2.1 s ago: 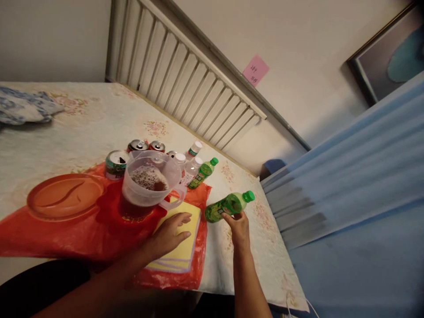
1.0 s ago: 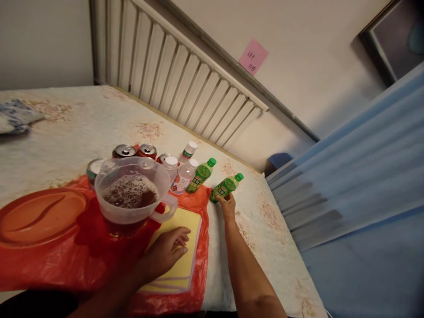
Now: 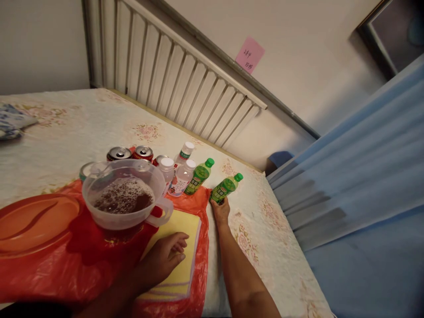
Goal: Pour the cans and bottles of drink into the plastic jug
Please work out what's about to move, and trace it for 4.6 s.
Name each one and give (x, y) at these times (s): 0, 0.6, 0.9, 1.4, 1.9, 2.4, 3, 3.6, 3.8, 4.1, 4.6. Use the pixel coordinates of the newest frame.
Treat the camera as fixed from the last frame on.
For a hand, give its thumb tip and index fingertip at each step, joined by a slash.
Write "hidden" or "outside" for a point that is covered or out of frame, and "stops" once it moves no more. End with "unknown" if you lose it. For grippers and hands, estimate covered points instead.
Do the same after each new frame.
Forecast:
green plastic drink bottle: (225, 188) (225, 188) (225, 187) (225, 187) (225, 188) (214, 198) stops
green plastic drink bottle: (199, 177) (199, 177) (199, 177) (199, 177) (199, 177) (199, 177) (199, 177) (199, 179) (200, 180) (206, 192) (201, 238)
green bottle cap: (210, 162) (210, 162) (210, 162) (210, 162) (210, 162) (210, 162) (210, 162) (210, 166) (213, 169) (224, 178) (225, 228)
left hand: (182, 255)/(188, 240) (182, 253)/(188, 240) (182, 254)/(188, 240) (182, 254)/(188, 240) (181, 255)/(188, 241) (180, 256)/(187, 243) (176, 255)/(182, 242) (175, 255)/(182, 242) (175, 254)/(183, 242) (177, 252)/(181, 222) (180, 270)/(187, 230)
right hand: (212, 199)/(218, 196) (212, 200)/(219, 196) (213, 199)/(219, 196) (213, 199)/(219, 195) (213, 200)/(219, 195) (218, 214)/(225, 207) (216, 183)/(221, 174) (206, 168)/(204, 160) (209, 171)/(208, 164) (219, 179)/(218, 172) (215, 233)/(216, 217)

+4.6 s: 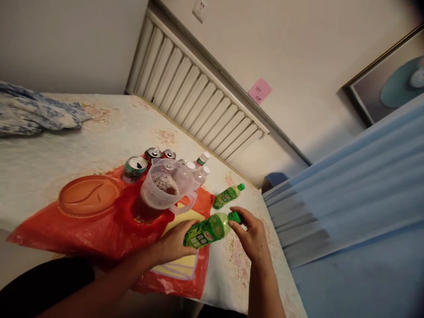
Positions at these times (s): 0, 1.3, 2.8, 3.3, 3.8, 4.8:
green plastic drink bottle: (210, 230) (204, 243) (194, 251) (188, 249) (185, 238) (174, 198)
green bottle cap: (236, 217) (241, 232) (186, 233) stops
clear plastic jug: (162, 189) (162, 189) (162, 189) (163, 190) (180, 186) (222, 211)
left hand: (193, 251)/(200, 222) (185, 262)/(196, 233) (168, 280)/(190, 248) (158, 280)/(180, 252) (156, 271)/(181, 236) (157, 220)/(169, 198)
right hand: (228, 220)/(229, 210) (240, 235)/(241, 225) (201, 206)/(196, 203) (194, 192)/(189, 209) (217, 181)/(217, 198) (259, 194)/(265, 214)

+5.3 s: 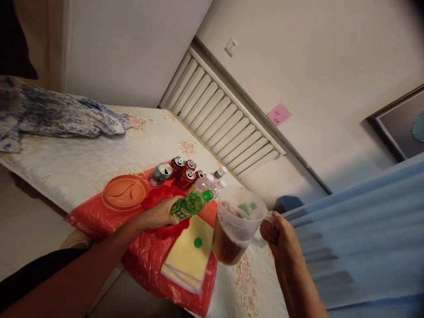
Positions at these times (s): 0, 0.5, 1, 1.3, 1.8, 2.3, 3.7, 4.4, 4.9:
right hand: (271, 212)/(276, 233) (268, 207)/(274, 229) (267, 204)/(276, 225) (267, 202)/(276, 223) (268, 200)/(277, 221) (268, 199)/(278, 221) (266, 197)/(277, 216) stops

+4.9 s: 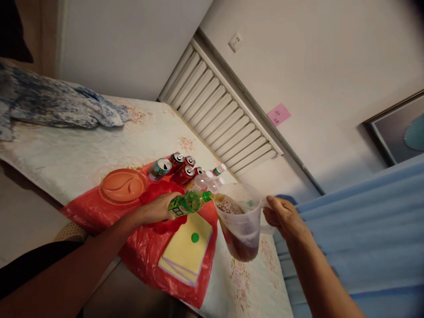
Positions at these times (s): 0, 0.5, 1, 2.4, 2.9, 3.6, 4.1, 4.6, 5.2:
green plastic drink bottle: (188, 204) (188, 204) (188, 204) (175, 174) (158, 164) (155, 175) (167, 217) (203, 253) (210, 288)
green bottle cap: (195, 237) (195, 237) (195, 237) (195, 237) (195, 237) (195, 237) (201, 240) (221, 270) (270, 289)
clear plastic jug: (240, 224) (240, 224) (240, 225) (209, 196) (188, 192) stops
left hand: (172, 217)/(184, 201) (172, 217)/(184, 201) (172, 217)/(184, 201) (175, 191)/(169, 173) (164, 183)/(154, 169) (163, 190)/(152, 178) (176, 236)/(164, 215) (210, 280)/(199, 246) outside/(204, 278)
right hand: (266, 195)/(276, 214) (265, 195)/(277, 214) (265, 195)/(277, 215) (247, 199)/(244, 214) (217, 198)/(213, 212) (203, 234)/(206, 227) (200, 242)/(199, 238) (219, 272)/(218, 260) (268, 297)/(265, 276)

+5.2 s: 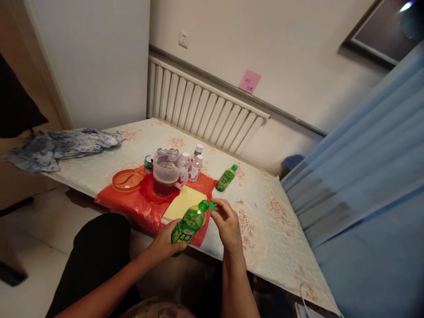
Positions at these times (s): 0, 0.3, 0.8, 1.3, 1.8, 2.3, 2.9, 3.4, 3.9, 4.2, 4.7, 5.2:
green plastic drink bottle: (189, 224) (192, 228) (194, 231) (194, 233) (194, 231) (196, 229) (198, 223) (210, 218) (239, 200) (240, 189) (236, 184) (235, 185)
green bottle cap: (212, 206) (211, 209) (216, 216) (216, 217) (215, 215) (214, 213) (215, 206) (226, 202) (254, 190) (252, 180) (246, 175) (244, 177)
left hand: (186, 243)/(186, 221) (185, 246)/(186, 223) (185, 248)/(188, 225) (184, 249)/(188, 226) (185, 249)/(189, 225) (187, 248)/(190, 225) (193, 241)/(194, 219) (202, 234)/(204, 212) (191, 209)/(192, 204) stops
right hand: (211, 211)/(211, 201) (212, 214)/(208, 203) (215, 219)/(210, 210) (212, 219)/(214, 217) (214, 220)/(214, 205) (213, 217)/(217, 204) (208, 221)/(217, 202) (207, 224)/(212, 211) (237, 203)/(241, 199) (238, 192)/(242, 189) (234, 185)/(238, 184) (229, 193)/(234, 189)

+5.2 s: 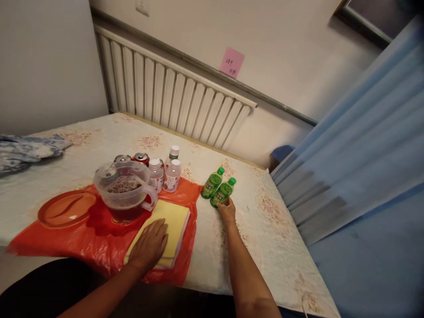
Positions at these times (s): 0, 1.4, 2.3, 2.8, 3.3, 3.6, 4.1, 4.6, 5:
right hand: (217, 202)/(222, 196) (215, 204)/(221, 199) (220, 169)/(222, 164) (219, 172)/(217, 168) (220, 173)/(216, 169) (219, 172)/(216, 167) (237, 176)/(239, 168) (217, 205)/(223, 198) (215, 202)/(221, 198)

